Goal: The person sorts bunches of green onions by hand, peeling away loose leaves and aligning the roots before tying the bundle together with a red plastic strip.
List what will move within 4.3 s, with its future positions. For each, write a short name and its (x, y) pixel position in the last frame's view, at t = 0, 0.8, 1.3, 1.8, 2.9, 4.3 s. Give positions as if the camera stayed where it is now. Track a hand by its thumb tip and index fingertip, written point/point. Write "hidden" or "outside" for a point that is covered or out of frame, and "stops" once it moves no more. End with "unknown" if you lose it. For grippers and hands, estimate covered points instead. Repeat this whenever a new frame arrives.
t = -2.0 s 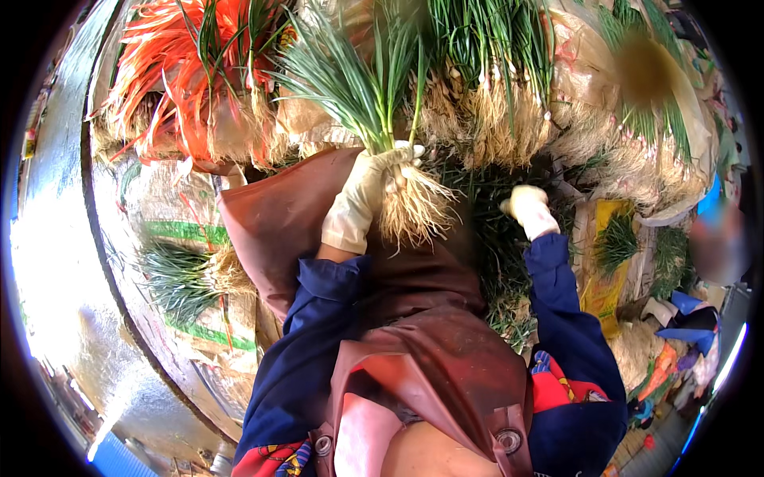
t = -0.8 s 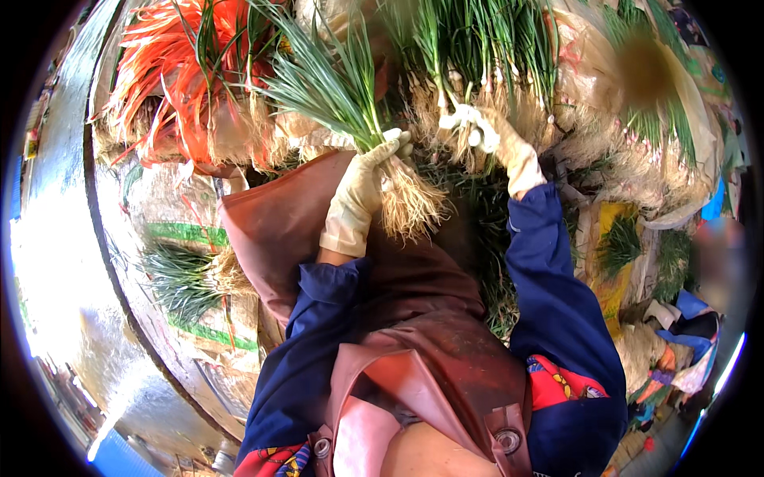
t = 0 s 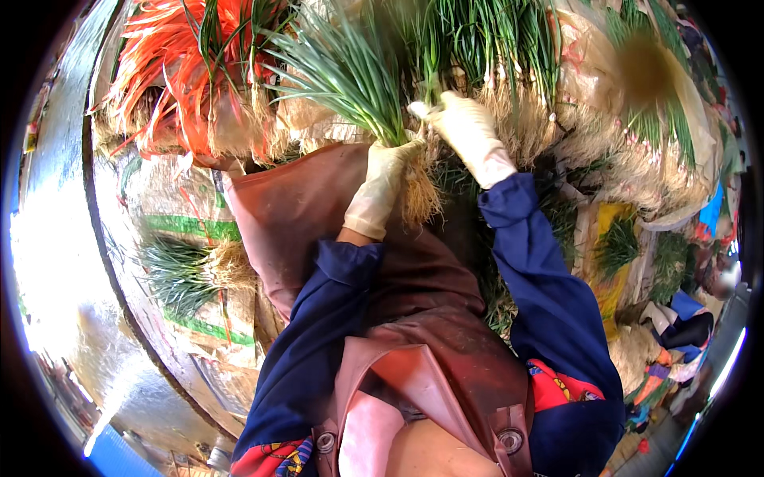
bunch of green onions: (384, 122) (382, 124) (382, 126) (388, 124) (357, 112) (376, 121)
single green onion: (429, 91) (399, 110) hidden hidden hidden hidden
single green onion: hidden hidden hidden hidden (434, 57) (418, 83)
left hand: (419, 143)/(413, 139) (398, 141)/(408, 132) (398, 140)/(409, 139) (408, 145)/(418, 142) (381, 125)/(392, 111) (407, 144)/(411, 146)
right hand: (427, 106)/(449, 111) (476, 197)/(490, 188) (417, 151)/(417, 160) (421, 112)/(426, 118) (423, 83)/(436, 84) (417, 105)/(417, 103)

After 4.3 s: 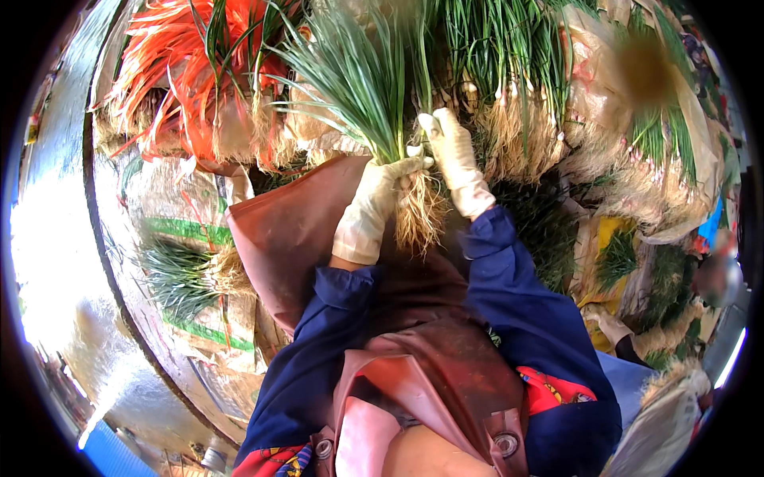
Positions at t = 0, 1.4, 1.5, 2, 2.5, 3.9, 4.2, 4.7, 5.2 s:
bunch of green onions: (384, 137) (354, 117) (392, 98) (396, 130) (393, 136) (380, 131) (374, 130) stops
single green onion: hidden hidden hidden (437, 76) (428, 97) hidden hidden hidden hidden
single green onion: hidden hidden hidden hidden hidden (429, 68) (431, 69) (440, 87) (423, 101)
left hand: (415, 161)/(419, 163) (395, 152)/(399, 142) (408, 141)/(413, 133) (426, 150)/(436, 149) (421, 157)/(429, 153) (413, 145)/(416, 131) (404, 145)/(407, 132) (407, 145)/(415, 134) (399, 150)/(410, 132)
right hand: (426, 121)/(425, 118) (417, 85)/(423, 80) (460, 53)/(461, 50) (439, 102)/(432, 100) (428, 119)/(435, 121) (455, 77)/(454, 82) (431, 93)/(442, 90) (435, 105)/(433, 108) (437, 121)/(419, 132)

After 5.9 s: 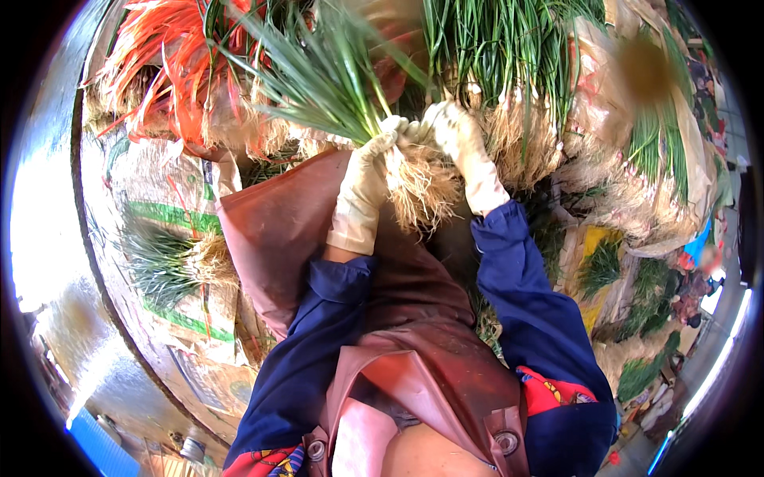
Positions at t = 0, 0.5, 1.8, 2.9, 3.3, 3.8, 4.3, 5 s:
bunch of green onions: (364, 124) (370, 125) (381, 134) stops
single green onion: hidden (447, 73) (441, 96) (430, 91) (439, 103) hidden hidden hidden
left hand: (391, 134)/(399, 120) (398, 144)/(407, 130) (397, 159)/(418, 143) (412, 155)/(425, 143) (409, 158)/(423, 142) (402, 161)/(413, 142) (405, 157)/(416, 138) (409, 157)/(414, 131)
right hand: (448, 106)/(440, 111) (458, 81)/(452, 91) (421, 105)/(420, 112) (431, 114)/(440, 117) (472, 180)/(468, 170) (425, 110)/(421, 110) (440, 154)/(445, 163) (475, 156)/(467, 161)

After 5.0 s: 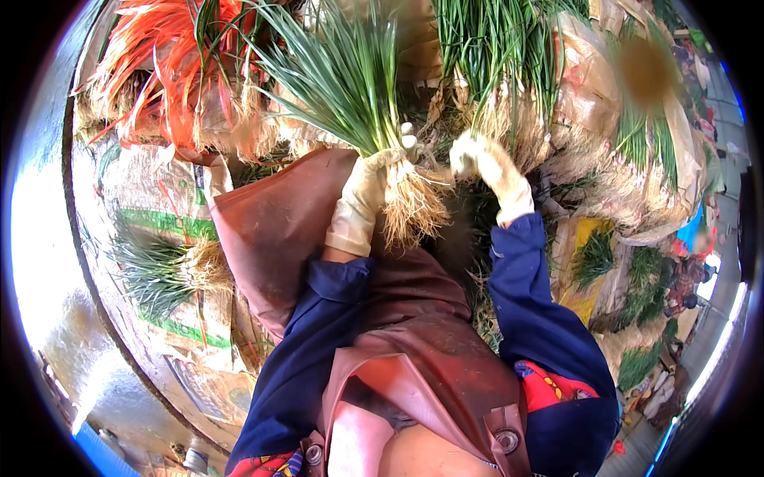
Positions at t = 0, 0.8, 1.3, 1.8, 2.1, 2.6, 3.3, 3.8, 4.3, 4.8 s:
bunch of green onions: (375, 131) (390, 137) (384, 135) (380, 133) (366, 135) (376, 133) (367, 135) stops
single green onion: (480, 110) (433, 100) (420, 100) (423, 98) hidden hidden hidden hidden hidden hidden
single green onion: hidden hidden hidden hidden hidden hidden hidden (450, 70) (410, 93) (411, 82)
left hand: (399, 153)/(404, 128) (412, 161)/(422, 148) (404, 156)/(416, 139) (401, 157)/(413, 139) (379, 156)/(399, 136) (393, 157)/(402, 147) (380, 158)/(400, 126) (386, 151)/(399, 125) (383, 157)/(402, 143) (385, 150)/(402, 130)
right hand: (464, 150)/(456, 156) (431, 122)/(435, 125) (432, 104)/(432, 107) (426, 117)/(426, 113) (435, 140)/(446, 150) (417, 108)/(420, 115) (470, 197)/(472, 196) (444, 92)/(456, 93) (406, 119)/(409, 123) (402, 95)/(401, 108)

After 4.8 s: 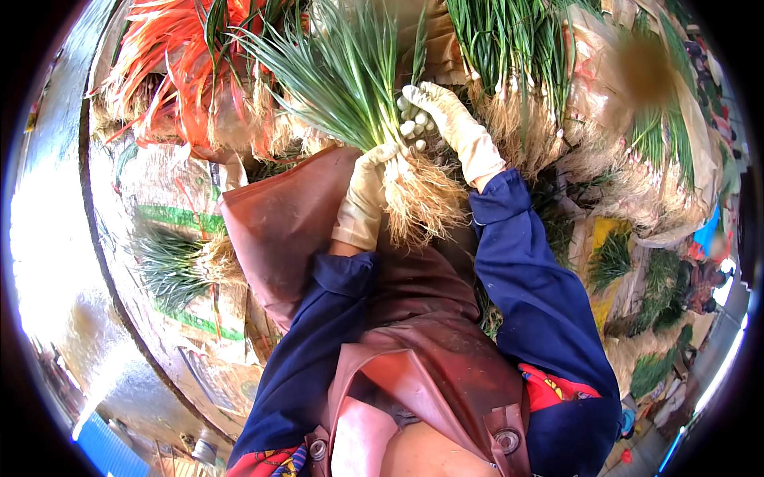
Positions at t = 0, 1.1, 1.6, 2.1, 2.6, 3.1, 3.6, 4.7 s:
single green onion: hidden hidden (471, 65) (423, 100) (417, 98) hidden hidden hidden
single green onion: hidden hidden hidden hidden hidden (461, 75) (433, 106) hidden
left hand: (391, 148)/(409, 127) (394, 151)/(413, 132) (387, 150)/(399, 115) (392, 150)/(416, 130) (388, 149)/(413, 131) (387, 155)/(413, 129) (393, 155)/(406, 135) (388, 157)/(411, 138)
right hand: (407, 91)/(407, 105) (426, 95)/(428, 93) (476, 84)/(490, 85) (449, 119)/(437, 125) (434, 108)/(437, 104) (468, 100)/(479, 110) (429, 143)/(431, 136) (438, 110)/(440, 115)

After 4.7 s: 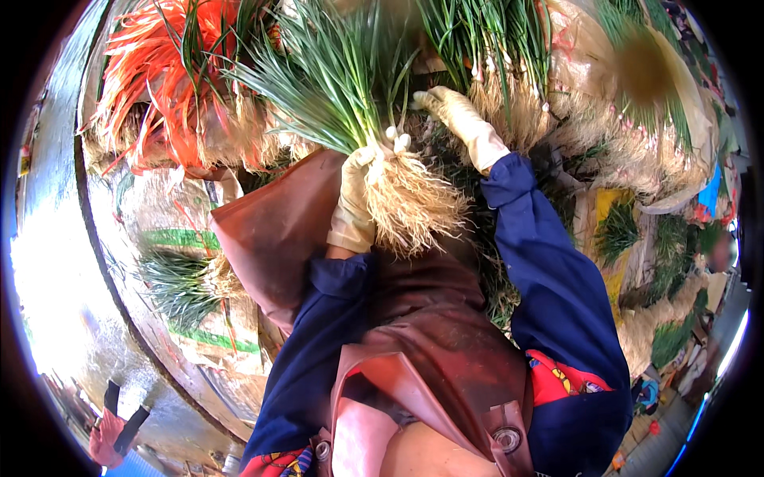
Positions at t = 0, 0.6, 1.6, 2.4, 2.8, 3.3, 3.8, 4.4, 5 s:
bunch of green onions: (364, 131) (383, 127) (388, 131) (382, 136) (384, 136) (379, 139) (364, 148) (390, 138) (393, 139)
single green onion: hidden hidden (441, 84) (427, 96) (428, 99) (422, 100) (419, 100) hidden hidden
left hand: (369, 154)/(392, 131) (381, 149)/(409, 130) (395, 154)/(418, 135) (394, 162)/(416, 142) (398, 158)/(412, 139) (391, 159)/(407, 138) (376, 166)/(396, 145) (393, 162)/(418, 143) (402, 161)/(425, 136)
right hand: (418, 101)/(422, 105) (414, 153)/(405, 149) (435, 104)/(428, 113) (461, 163)/(463, 153) (433, 87)/(428, 83) (475, 207)/(475, 202) (420, 141)/(420, 139) (417, 84)/(411, 52) (478, 211)/(480, 206)

